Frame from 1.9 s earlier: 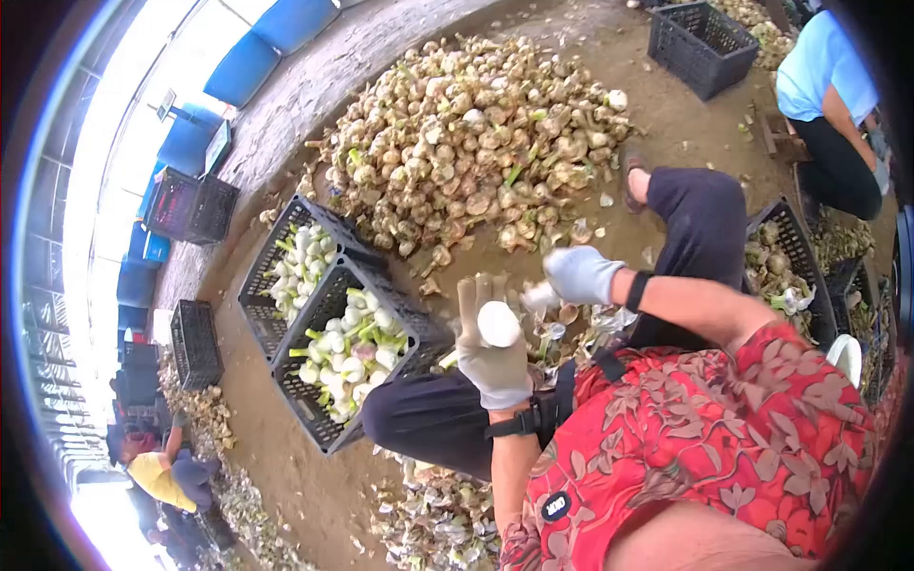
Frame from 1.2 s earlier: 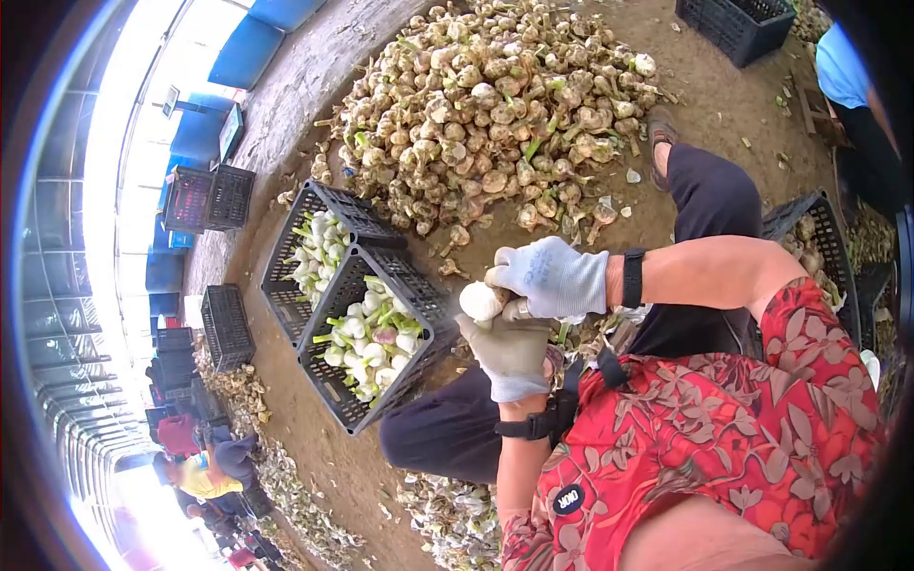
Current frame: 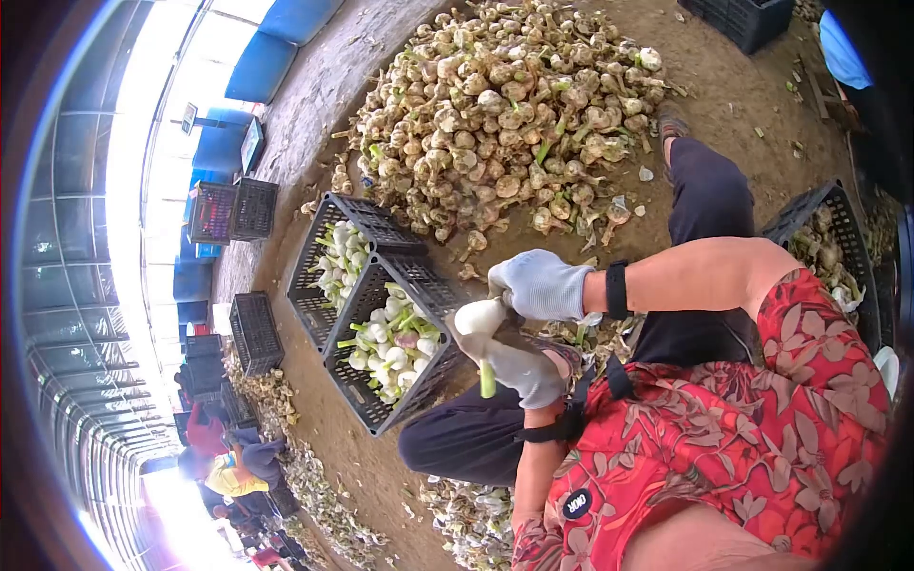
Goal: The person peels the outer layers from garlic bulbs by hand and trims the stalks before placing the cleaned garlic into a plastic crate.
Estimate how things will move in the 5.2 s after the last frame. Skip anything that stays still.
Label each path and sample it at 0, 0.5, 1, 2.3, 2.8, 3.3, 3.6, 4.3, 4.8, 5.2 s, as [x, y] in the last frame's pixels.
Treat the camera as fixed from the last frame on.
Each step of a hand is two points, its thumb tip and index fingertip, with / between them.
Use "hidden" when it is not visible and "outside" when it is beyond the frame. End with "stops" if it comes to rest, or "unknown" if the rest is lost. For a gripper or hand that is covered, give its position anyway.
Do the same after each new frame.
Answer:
garlic bulb with green stalk: [478, 320] [512, 328] [392, 327] hidden hidden hidden hidden hidden hidden hidden
garlic bulb with green stalk: hidden hidden hidden hidden hidden [506, 302] [510, 322] [517, 323] [524, 331] [531, 331]
left hand: [464, 342]/[456, 314] [482, 328]/[516, 310] [369, 333]/[387, 315] [559, 257]/[558, 247] [580, 249]/[572, 247] [522, 302]/[494, 280] [520, 325]/[502, 301] [532, 328]/[492, 301] [485, 327]/[530, 308] [542, 331]/[499, 300]
right hand: [511, 298]/[503, 293] [522, 184]/[515, 178] [538, 138]/[523, 122] [584, 71]/[577, 64] [577, 105]/[570, 88] [503, 291]/[519, 282] [512, 306]/[519, 305] [545, 315]/[530, 302] [545, 315]/[534, 304] [536, 319]/[535, 314]

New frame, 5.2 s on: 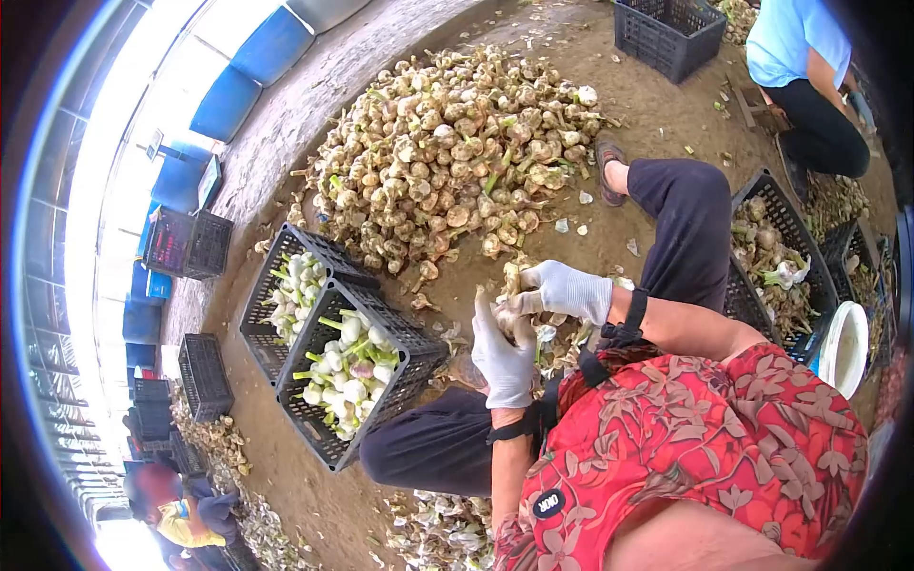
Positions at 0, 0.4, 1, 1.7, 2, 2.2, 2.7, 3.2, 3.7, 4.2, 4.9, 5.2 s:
garlic bulb with green stalk: [510, 320] [515, 320] [484, 314] [507, 319] [507, 325] [505, 316] [513, 309] [498, 325] [439, 348] [445, 340] [490, 283] [480, 286]
left hand: [520, 319]/[477, 292] [498, 312]/[492, 292] [469, 311]/[487, 303] [484, 317]/[509, 313] [486, 319]/[512, 307] [480, 313]/[501, 301] [491, 306]/[511, 292] [469, 315]/[494, 298] [427, 335]/[433, 310] [434, 328]/[436, 309] [463, 282]/[485, 272] [457, 287]/[481, 270]
right hand: [514, 305]/[512, 306] [526, 295]/[516, 288] [510, 311]/[508, 303] [514, 262]/[507, 262] [542, 288]/[521, 269] [526, 308]/[513, 297] [520, 283]/[522, 276] [521, 290]/[515, 285] [577, 338]/[563, 324] [526, 394]/[513, 393] [507, 281]/[494, 270] [513, 296]/[513, 293]

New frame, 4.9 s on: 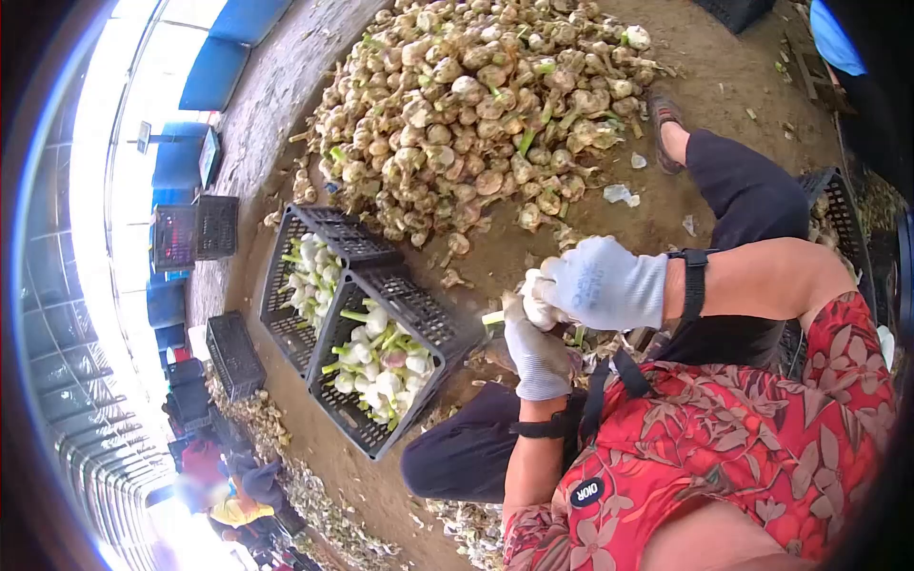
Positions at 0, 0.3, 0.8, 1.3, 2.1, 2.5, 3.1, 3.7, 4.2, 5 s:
garlic bulb with green stalk: [458, 244] [458, 244] [458, 244] [500, 237] [562, 384] [550, 369] [560, 382] [542, 403] [572, 418] [580, 401]
left hand: [505, 294]/[531, 280] [498, 301]/[526, 281] [423, 256]/[423, 256] [500, 243]/[487, 231] [570, 384]/[521, 332] [502, 359]/[543, 331] [534, 376]/[539, 326] [515, 398]/[526, 357] [551, 394]/[566, 366] [560, 376]/[573, 364]
right hand: [563, 309]/[546, 295] [570, 331]/[570, 326] [625, 326]/[626, 321] [588, 272]/[586, 251] [567, 342]/[569, 342] [568, 342]/[568, 324] [592, 288]/[580, 261] [584, 318]/[579, 298] [567, 401]/[581, 381] [600, 370]/[598, 357]

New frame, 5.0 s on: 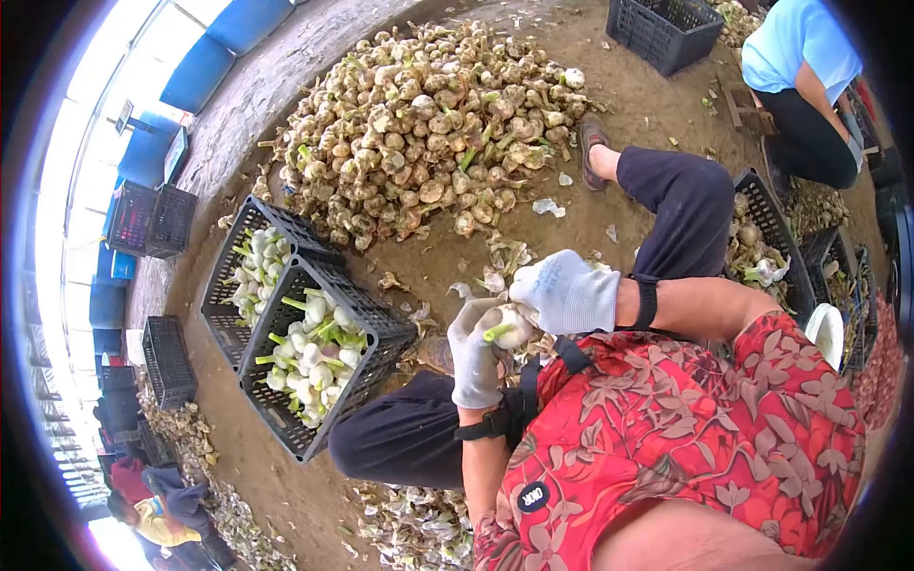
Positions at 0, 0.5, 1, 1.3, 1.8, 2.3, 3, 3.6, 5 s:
garlic bulb with green stalk: [513, 327] [493, 302] [431, 329] [444, 308] hidden hidden hidden hidden hidden
small garlic bulb with thin stalk: hidden hidden hidden hidden hidden [458, 262] [491, 278] stops
left hand: [492, 310]/[504, 304] [484, 290]/[484, 276] [411, 317]/[416, 287] [421, 306]/[433, 283] [374, 256]/[370, 251] [463, 261]/[461, 255] [494, 291]/[474, 263] [486, 281]/[465, 257] [490, 278]/[471, 268]
right hand: [530, 310]/[527, 300] [512, 298]/[518, 292] [569, 314]/[563, 304] [491, 278]/[479, 270] [478, 156]/[463, 150] [488, 193]/[475, 182] [485, 265]/[487, 266] [486, 260]/[480, 258] [502, 260]/[500, 258]

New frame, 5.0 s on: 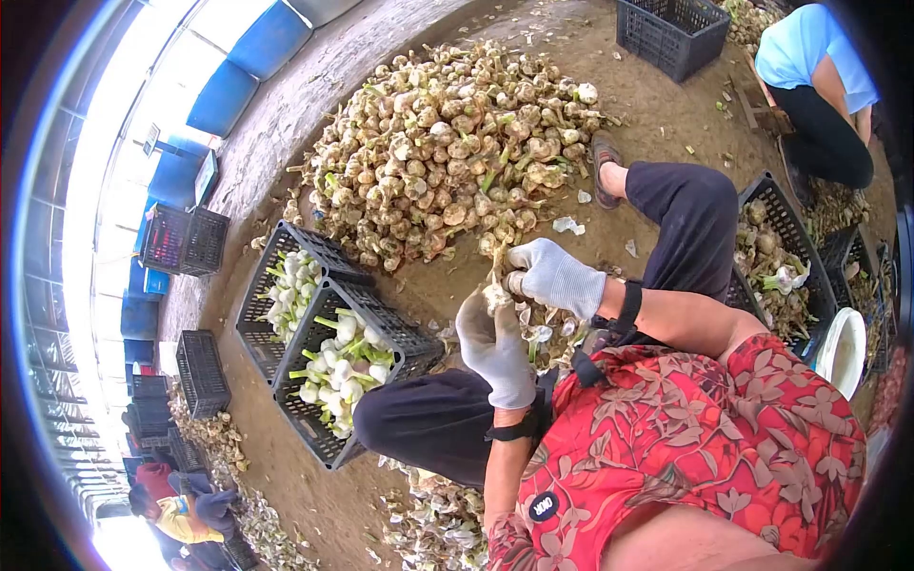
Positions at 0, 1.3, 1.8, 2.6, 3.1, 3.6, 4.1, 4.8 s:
small garlic bulb with thin stalk: [497, 298] [506, 307] [511, 310] [524, 300] [498, 311] [501, 327] [515, 318] [505, 312]
left hand: [497, 302]/[481, 293] [503, 318]/[497, 285] [500, 316]/[507, 299] [527, 319]/[524, 291] [484, 317]/[503, 298] [483, 326]/[506, 312] [524, 325]/[518, 304] [500, 290]/[501, 285]
right hand: [511, 283]/[510, 282] [540, 271]/[509, 250] [516, 286]/[515, 275] [519, 234]/[517, 229] [516, 303]/[506, 280] [511, 306]/[506, 309] [515, 290]/[507, 286] [506, 154]/[490, 157]

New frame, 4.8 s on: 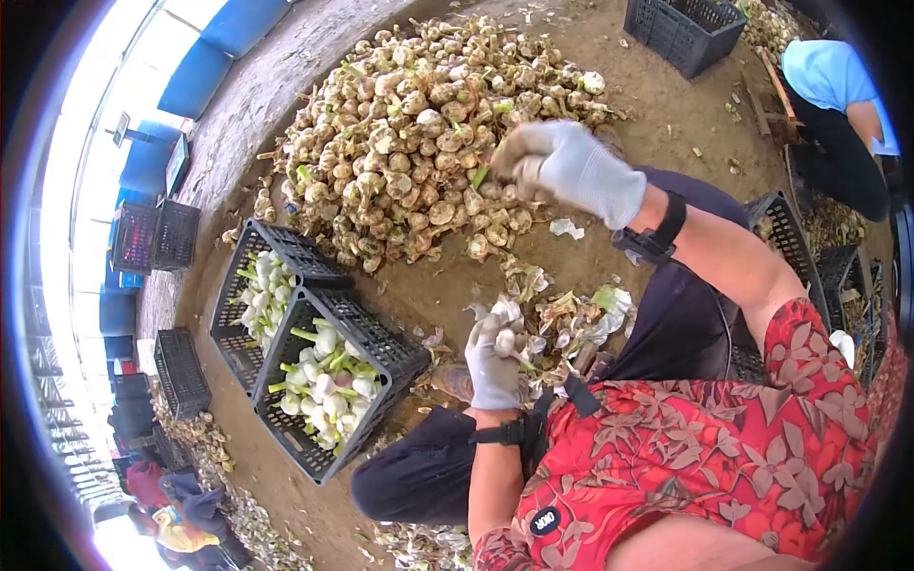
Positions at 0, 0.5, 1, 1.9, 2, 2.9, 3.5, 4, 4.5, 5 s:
small garlic bulb with thin stalk: [506, 343] [502, 330] [498, 315] hidden hidden [507, 391] [518, 382] [528, 374] [500, 374] [473, 373]
large garlic bulb with thick stalk: [478, 246] [481, 240] [489, 277] [488, 346] [496, 340] [495, 362] [557, 358] [511, 337] [509, 276] [429, 353]
left hand: [501, 319]/[500, 311] [488, 243]/[464, 235] [447, 280]/[482, 265] [523, 348]/[462, 317] [514, 340]/[457, 316] [454, 368]/[502, 346] [550, 391]/[564, 348] [482, 340]/[517, 313] [560, 347]/[547, 349] [446, 350]/[433, 325]
right hand: [523, 172]/[501, 173] [546, 113]/[529, 110] [490, 270]/[491, 246] [510, 329]/[490, 314] [508, 320]/[496, 308] [530, 308]/[510, 310] [489, 293]/[481, 284] [549, 362]/[526, 348] [563, 244]/[535, 239] [455, 311]/[449, 302]

